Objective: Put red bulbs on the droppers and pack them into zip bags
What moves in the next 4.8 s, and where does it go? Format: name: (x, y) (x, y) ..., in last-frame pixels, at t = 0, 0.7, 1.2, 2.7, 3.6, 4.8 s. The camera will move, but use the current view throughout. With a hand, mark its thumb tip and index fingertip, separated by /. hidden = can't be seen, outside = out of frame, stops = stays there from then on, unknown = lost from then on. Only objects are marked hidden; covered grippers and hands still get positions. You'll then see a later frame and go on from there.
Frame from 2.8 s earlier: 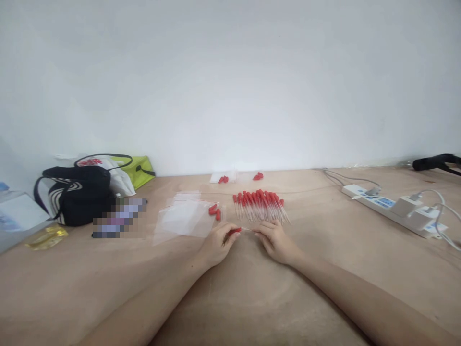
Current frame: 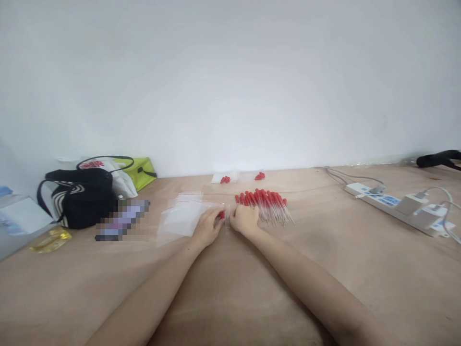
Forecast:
red rubber bulb: (222, 214) (215, 218) (242, 230) (245, 241) (245, 201) hidden
clear dropper tube: (229, 216) (231, 217) (254, 226) (254, 241) hidden hidden
left hand: (222, 219)/(226, 212) (222, 216)/(222, 213) (243, 234)/(247, 230) (246, 244)/(248, 246) (218, 217)/(223, 212) (222, 215)/(220, 218)
right hand: (233, 214)/(237, 217) (240, 216)/(239, 214) (270, 232)/(257, 229) (257, 239)/(254, 246) (247, 204)/(247, 204) (240, 215)/(238, 215)

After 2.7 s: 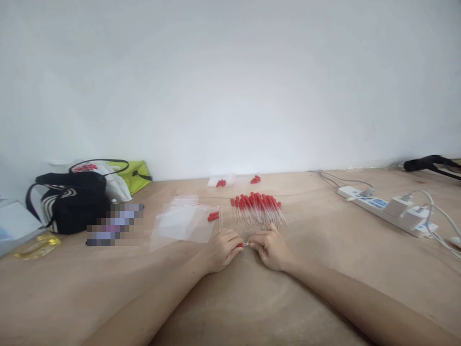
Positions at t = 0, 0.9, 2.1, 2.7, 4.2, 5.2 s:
red rubber bulb: (240, 245) (241, 205) hidden hidden hidden hidden
red rubber bulb: (212, 219) (215, 217) (210, 219) (240, 232) (238, 238) hidden
clear dropper tube: (223, 218) (223, 218) (226, 220) (250, 232) (247, 239) hidden
left hand: (241, 247)/(243, 249) (213, 221)/(219, 215) (217, 219)/(216, 222) (238, 235)/(241, 236) (238, 237)/(240, 236) (214, 224)/(219, 221)
right hand: (252, 242)/(249, 250) (242, 208)/(243, 208) (235, 218)/(234, 218) (259, 237)/(251, 237) (251, 241)/(249, 244) (228, 216)/(231, 217)

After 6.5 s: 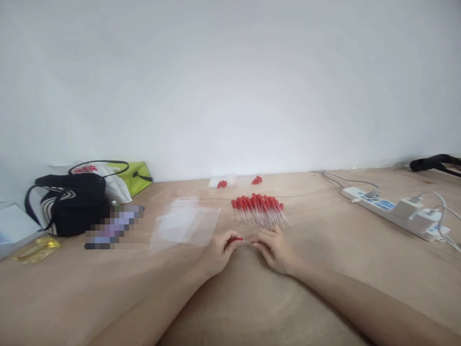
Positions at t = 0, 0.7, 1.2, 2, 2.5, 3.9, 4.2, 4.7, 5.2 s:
red rubber bulb: (237, 240) (235, 237) (234, 247) (278, 207) (283, 205) stops
clear dropper tube: (248, 241) (247, 238) (249, 245) (275, 221) (284, 218) (288, 219) (288, 219) (288, 219) hidden
clear zip bag: (200, 227) (200, 227) (200, 227) (200, 227) (203, 225) (241, 260) (241, 260) (247, 257) (248, 255)
left hand: (238, 241)/(240, 243) (236, 240)/(239, 243) (241, 249)/(241, 250) (222, 231)/(222, 220) (218, 235)/(216, 224) (241, 270)/(251, 249) (242, 268)/(251, 245) (240, 263)/(246, 238) (235, 266)/(244, 247)
right hand: (256, 244)/(251, 246) (254, 240)/(248, 244) (257, 244)/(252, 249) (273, 218)/(269, 219) (287, 210)/(287, 211) (269, 266)/(258, 255) (270, 299)/(252, 268) (269, 288)/(257, 274) (277, 220)/(278, 226)

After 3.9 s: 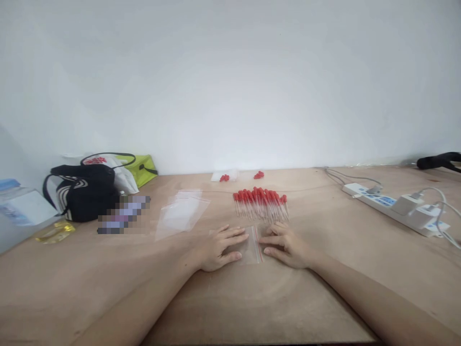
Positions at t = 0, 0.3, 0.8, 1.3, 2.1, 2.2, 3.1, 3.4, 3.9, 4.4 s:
clear zip bag: (241, 246) (241, 245) (246, 243) (247, 242) (246, 244) (246, 244) (250, 240) stops
dropper with red bulb: hidden hidden hidden hidden (283, 202) (284, 200) (256, 239) stops
dropper with red bulb: hidden hidden hidden hidden hidden hidden hidden hidden (271, 199) (281, 187)
left hand: (241, 257)/(251, 238) (242, 255)/(250, 234) (240, 250)/(246, 228) (235, 252)/(244, 236) unknown
right hand: (267, 253)/(257, 243) (266, 281)/(250, 254) (266, 272)/(256, 260) (276, 212)/(277, 217) (275, 185)/(276, 188) (281, 183)/(282, 185) (267, 237)/(268, 235) (268, 236)/(266, 238) (266, 190)/(267, 191) (286, 174)/(287, 172)

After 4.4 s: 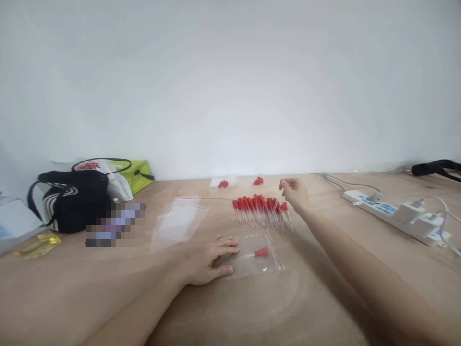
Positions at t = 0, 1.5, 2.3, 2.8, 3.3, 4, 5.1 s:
dropper with red bulb: (283, 195) (258, 253) stops
dropper with red bulb: hidden (284, 210) (293, 218) (278, 234) (261, 243) (257, 249) (257, 249)
dropper with red bulb: hidden hidden hidden hidden hidden (289, 212) (293, 224)
left hand: (232, 272)/(241, 253) (234, 265)/(242, 249) (235, 266)/(243, 253) (235, 265)/(242, 244) (234, 264)/(241, 243) (236, 265)/(243, 249) (235, 265)/(244, 251)
right hand: (287, 181)/(288, 180) (280, 206)/(283, 202) (301, 200)/(301, 198) (286, 223)/(291, 227) (267, 239)/(272, 238) (283, 212)/(286, 205) (290, 220)/(299, 209)

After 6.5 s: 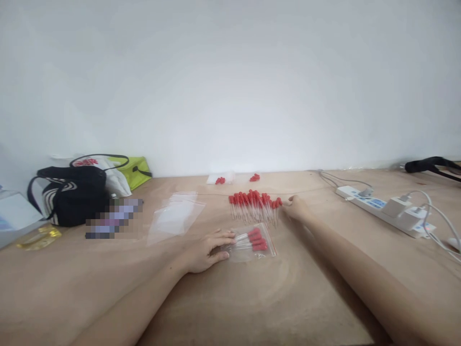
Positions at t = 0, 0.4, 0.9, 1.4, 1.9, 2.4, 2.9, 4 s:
clear zip bag: (249, 243) (251, 243) (251, 242) (249, 243) (249, 244) (249, 243) (232, 252) (213, 209)
dropper with red bulb: (251, 249) (251, 249) (251, 249) (251, 249) (251, 249) (251, 250) (229, 262) hidden
dropper with red bulb: (250, 244) (250, 244) (250, 244) (250, 244) (250, 244) (250, 245) (231, 256) hidden
dropper with red bulb: (249, 240) (249, 240) (249, 240) (249, 240) (249, 240) (249, 241) (234, 252) hidden
dropper with red bulb: (247, 235) (247, 235) (247, 235) (247, 235) (247, 235) (248, 237) (236, 249) hidden
dropper with red bulb: (285, 209) (290, 203) (286, 213) (276, 220) (252, 234) (248, 233) (238, 245) hidden
left hand: (228, 256)/(239, 244) (227, 255)/(239, 241) (227, 254)/(239, 241) (227, 255)/(239, 241) (227, 255)/(235, 234) (226, 253)/(238, 238) (222, 236)/(227, 230) (189, 208)/(182, 204)
right hand: (282, 206)/(287, 202) (287, 203)/(294, 191) (281, 212)/(291, 205) (274, 218)/(280, 212) (265, 230)/(271, 232) (265, 223)/(268, 225) (251, 244)/(259, 254) (264, 234)/(268, 238)

